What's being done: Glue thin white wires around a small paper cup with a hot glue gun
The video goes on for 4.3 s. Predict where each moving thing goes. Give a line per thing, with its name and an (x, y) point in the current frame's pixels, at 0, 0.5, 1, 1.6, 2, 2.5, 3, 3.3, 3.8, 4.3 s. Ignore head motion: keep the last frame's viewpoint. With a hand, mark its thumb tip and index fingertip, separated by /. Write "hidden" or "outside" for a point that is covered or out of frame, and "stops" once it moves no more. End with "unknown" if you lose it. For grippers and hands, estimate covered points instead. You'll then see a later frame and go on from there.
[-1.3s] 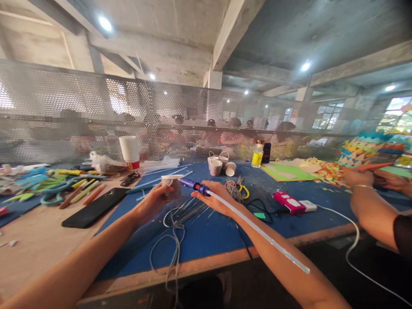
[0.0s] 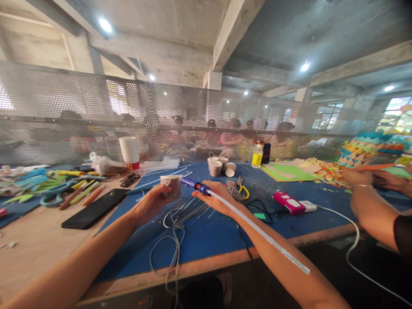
blue hot glue gun: (196, 186) (197, 185) (197, 185) (198, 184) (199, 184) (199, 184) (199, 184) (199, 184) (199, 183) (197, 197)
left hand: (172, 188)/(180, 182) (171, 187)/(180, 181) (171, 188)/(180, 181) (170, 188)/(180, 181) (168, 188)/(179, 181) (167, 187)/(177, 181) (167, 187)/(177, 181) (167, 188)/(178, 181) (165, 185)/(172, 176) (169, 184)/(172, 178)
right hand: (193, 195)/(203, 195) (193, 194)/(204, 194) (193, 194)/(204, 195) (194, 193)/(205, 195) (195, 192)/(205, 194) (195, 192)/(204, 194) (195, 192)/(204, 194) (195, 193)/(203, 195) (204, 192)/(206, 184) (206, 201)/(206, 195)

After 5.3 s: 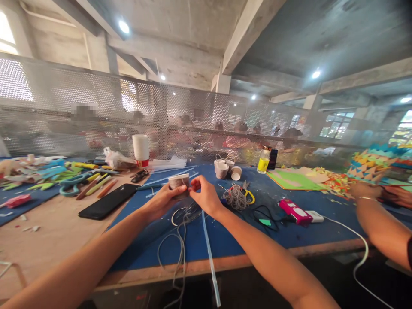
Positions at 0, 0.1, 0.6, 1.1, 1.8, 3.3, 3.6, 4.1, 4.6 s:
right hand: (190, 189)/(192, 186) (193, 187)/(193, 185) (196, 178)/(197, 182) stops

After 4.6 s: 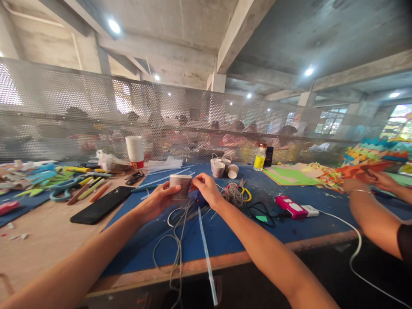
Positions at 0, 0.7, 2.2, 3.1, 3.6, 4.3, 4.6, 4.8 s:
small twine-wrapped paper cup: (180, 185) (181, 186) (174, 184) (171, 181) (174, 182) stops
blue hot glue gun: (199, 198) (199, 198) (199, 198) (199, 198) (199, 198) (201, 187) (204, 178) (200, 181)
left hand: (182, 187)/(188, 182) (180, 186)/(188, 181) (175, 183)/(183, 181) stops
right hand: (192, 180)/(194, 182) (192, 180)/(195, 182) (184, 189)/(180, 186) (183, 191)/(182, 188) (205, 199)/(207, 197) (205, 194)/(206, 186) (202, 186)/(203, 184) (196, 191)/(197, 191)

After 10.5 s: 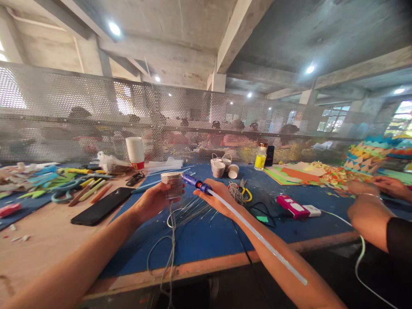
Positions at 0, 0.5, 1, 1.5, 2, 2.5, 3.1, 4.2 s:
blue hot glue gun: (198, 184) (198, 184) (198, 184) (198, 183) (198, 182) (198, 192) (195, 198) (195, 198)
left hand: (171, 187)/(181, 180) (169, 187)/(180, 179) (167, 187)/(179, 178) (166, 186)/(178, 178) (168, 185)/(178, 178) (170, 183)/(176, 176) (176, 184)/(180, 180) (180, 186)/(186, 180)
right hand: (195, 193)/(203, 194) (195, 192)/(203, 193) (195, 192)/(203, 193) (195, 192)/(203, 194) (196, 191)/(201, 191) (202, 199)/(206, 191) (180, 195)/(186, 194) (188, 178)/(191, 181)

